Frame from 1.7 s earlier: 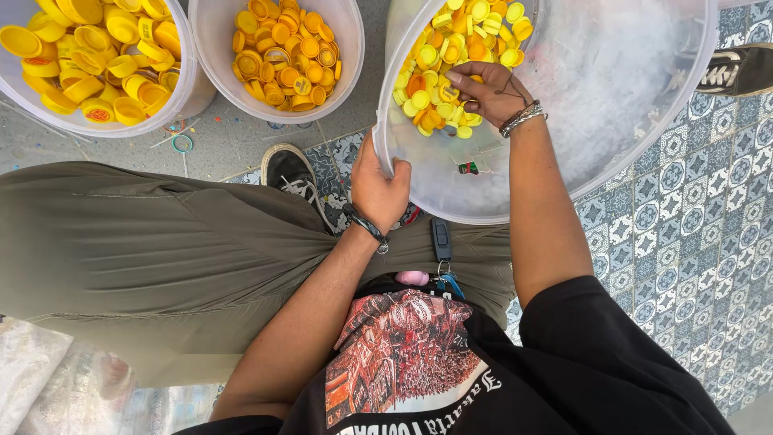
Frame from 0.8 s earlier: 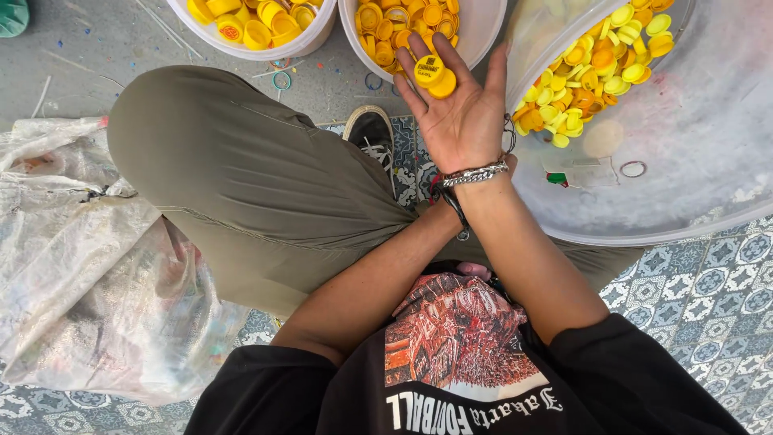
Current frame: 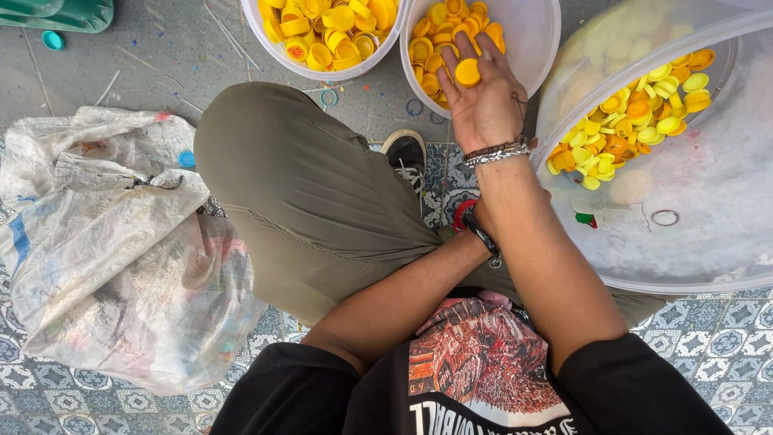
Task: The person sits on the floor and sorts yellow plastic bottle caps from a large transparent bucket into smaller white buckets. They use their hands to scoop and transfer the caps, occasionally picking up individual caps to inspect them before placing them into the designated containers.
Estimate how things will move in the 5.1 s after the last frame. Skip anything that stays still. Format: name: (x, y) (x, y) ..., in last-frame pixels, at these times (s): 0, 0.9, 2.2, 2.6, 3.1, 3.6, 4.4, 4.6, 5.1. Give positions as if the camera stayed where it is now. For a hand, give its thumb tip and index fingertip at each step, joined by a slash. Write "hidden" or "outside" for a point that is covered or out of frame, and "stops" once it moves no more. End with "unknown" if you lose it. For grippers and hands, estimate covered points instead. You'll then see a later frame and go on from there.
large transparent bucket: (664, 151) (659, 196) (642, 182) (660, 194) (674, 199) (662, 197) stops
left hand: (509, 172)/(499, 136) (504, 180)/(514, 152) (500, 179)/(505, 151) (505, 181)/(513, 151) stops
right hand: (484, 53)/(476, 29) (611, 141)/(630, 127) (644, 119)/(645, 123) (589, 138)/(593, 122) (566, 150)/(584, 134) (595, 127)/(595, 134) (566, 134)/(577, 120) (569, 137)/(590, 130) (593, 118)/(601, 108)

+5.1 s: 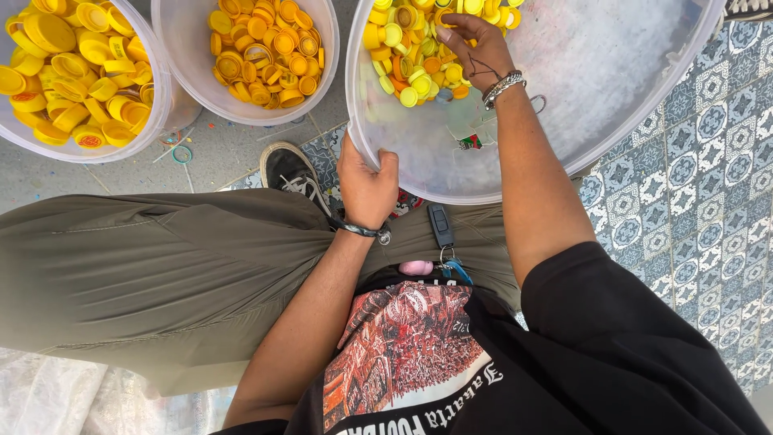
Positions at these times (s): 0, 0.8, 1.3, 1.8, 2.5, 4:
handful of orange-yellow bottle caps: hidden hidden hidden (475, 79) hidden (438, 88)
right hand: (441, 35)/(444, 20) (501, 28)/(496, 28) (458, 62)/(475, 65) (459, 88)/(469, 77) (430, 100)/(417, 80) (426, 93)/(431, 86)

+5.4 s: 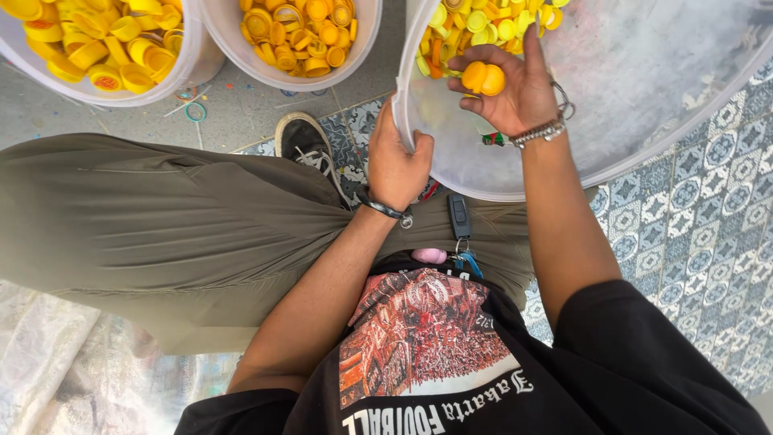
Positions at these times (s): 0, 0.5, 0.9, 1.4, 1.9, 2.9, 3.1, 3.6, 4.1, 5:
large transparent bucket: (577, 75) (553, 41) (545, 41) (556, 97) (561, 92) (558, 99) (549, 95) (554, 98) (558, 93) (573, 61)
handful of orange-yellow bottle caps: (483, 79) (332, 100) hidden hidden hidden hidden hidden hidden hidden hidden
pair of yellow bottle caps: hidden hidden hidden hidden hidden (443, 114) (449, 105) (463, 82) (479, 58) (505, 78)
left hand: (417, 135)/(404, 89) (429, 125)/(408, 87) (425, 141)/(424, 108) (403, 141)/(394, 104) (404, 140)/(400, 108) (405, 140)/(397, 105) (404, 139)/(395, 107) (405, 139)/(398, 105) (405, 141)/(397, 101) (412, 133)/(397, 88)
right hand: (527, 34)/(472, 56) (390, 66)/(319, 62) (356, 85)/(318, 59) (429, 90)/(437, 71) (457, 80)/(445, 76) (452, 128)/(450, 119) (472, 100)/(471, 81) (475, 88)/(477, 67) (484, 35)/(471, 45) (581, 31)/(505, 20)

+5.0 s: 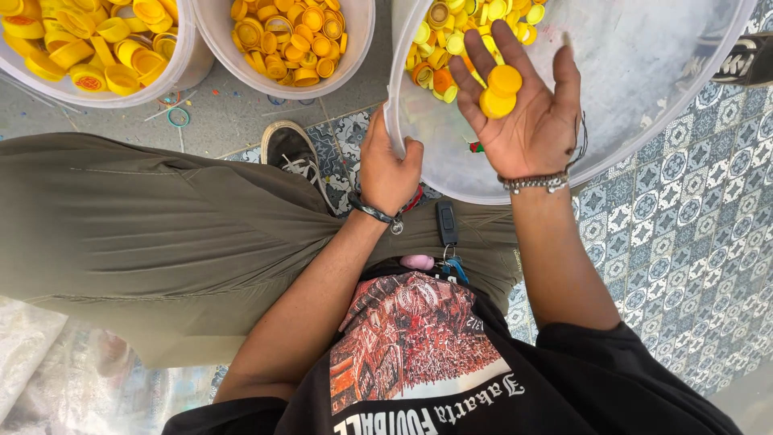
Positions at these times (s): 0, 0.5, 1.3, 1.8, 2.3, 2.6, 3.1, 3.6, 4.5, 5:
large transparent bucket: (562, 79) (522, 38) (506, 49) (558, 100) (561, 103) (555, 91) (556, 73) (562, 80) (561, 75) (568, 81)
pair of yellow bottle caps: (500, 92) (319, 100) hidden hidden hidden hidden hidden hidden hidden hidden
right hand: (570, 51)/(502, 38) (347, 54)/(286, 40) (352, 147)/(280, 127) (420, 80)/(415, 55) (445, 48)/(447, 28) (407, 55)/(405, 19) (406, 68)/(397, 32) (417, 61)/(418, 35) (406, 69)/(400, 46) (476, 39)/(455, 29)

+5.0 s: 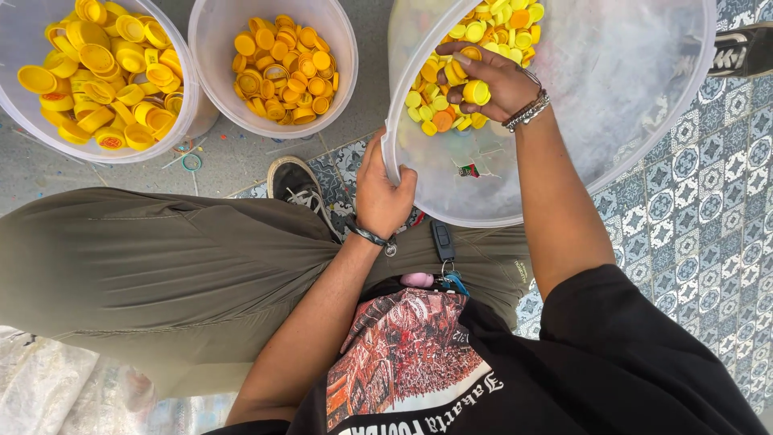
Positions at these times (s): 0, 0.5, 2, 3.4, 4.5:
large transparent bucket: (546, 94) (540, 83) (517, 56) (531, 97) (574, 93)
tall yellow nozzle cap: (477, 93) (467, 147) (337, 95) outside (536, 71)
shallow yellow bottle cap: (470, 54) (433, 108) (311, 55) outside (517, 25)
small light blue cap: hidden hidden (315, 58) outside (520, 30)
left hand: (404, 168)/(394, 127) (406, 163)/(394, 121) (412, 156)/(389, 123) (407, 16)/outside (458, 90)/(479, 42)
right hand: (461, 64)/(441, 58) (498, 74)/(436, 70) (318, 31)/(306, 50) outside (506, 46)/outside

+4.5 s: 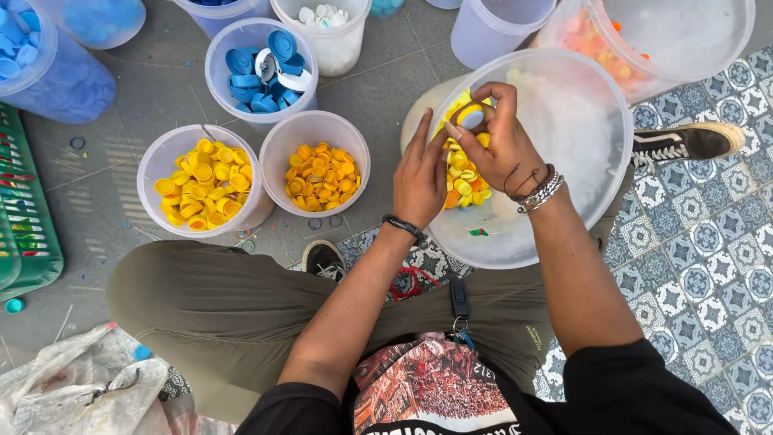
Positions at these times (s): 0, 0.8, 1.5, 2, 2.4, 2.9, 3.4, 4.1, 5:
large transparent bucket: (522, 157) (505, 138) (524, 146) (525, 145) (510, 132) (509, 149) (509, 143) (528, 163) (464, 119)
tall yellow nozzle cap: (483, 140) (483, 176) (506, 179) (513, 173) (432, 141) outside (465, 32) (530, 192) (316, 144)
shallow yellow bottle cap: (470, 116) (467, 154) (481, 166) hidden hidden hidden hidden (534, 153) hidden
small light blue cap: (472, 118) hidden hidden (487, 152) (417, 86) hidden hidden hidden hidden
left hand: (441, 160)/(449, 128) (462, 147)/(455, 148) (469, 158)/(463, 156) (465, 156)/(461, 150) (475, 159)/(465, 140) (474, 172)/(462, 154) (487, 165)/(475, 153) (478, 160)/(477, 146) (471, 141)/(447, 116)
right hand: (460, 127)/(476, 91) (465, 161)/(462, 134) (478, 175)/(474, 149) (490, 163)/(492, 138) (424, 91)/(416, 71) outside outside (547, 155)/(524, 156) (326, 131)/(308, 131)

